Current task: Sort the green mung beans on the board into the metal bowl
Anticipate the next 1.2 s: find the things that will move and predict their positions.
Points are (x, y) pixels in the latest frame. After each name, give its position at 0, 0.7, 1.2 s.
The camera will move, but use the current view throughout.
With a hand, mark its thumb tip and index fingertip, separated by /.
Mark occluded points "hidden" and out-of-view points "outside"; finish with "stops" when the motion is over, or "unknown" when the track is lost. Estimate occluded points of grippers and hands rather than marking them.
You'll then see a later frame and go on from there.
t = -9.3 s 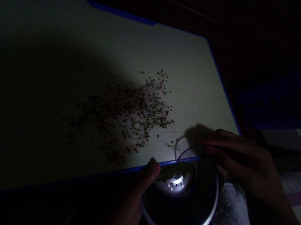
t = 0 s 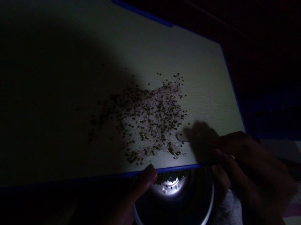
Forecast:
small metal spoon: (199, 142) (207, 123) (201, 148)
left hand: (145, 166)/(145, 146) (132, 172)/(139, 162) (142, 168)/(131, 146)
right hand: (217, 156)/(212, 152) (219, 136)/(214, 132) (223, 162)/(215, 155)

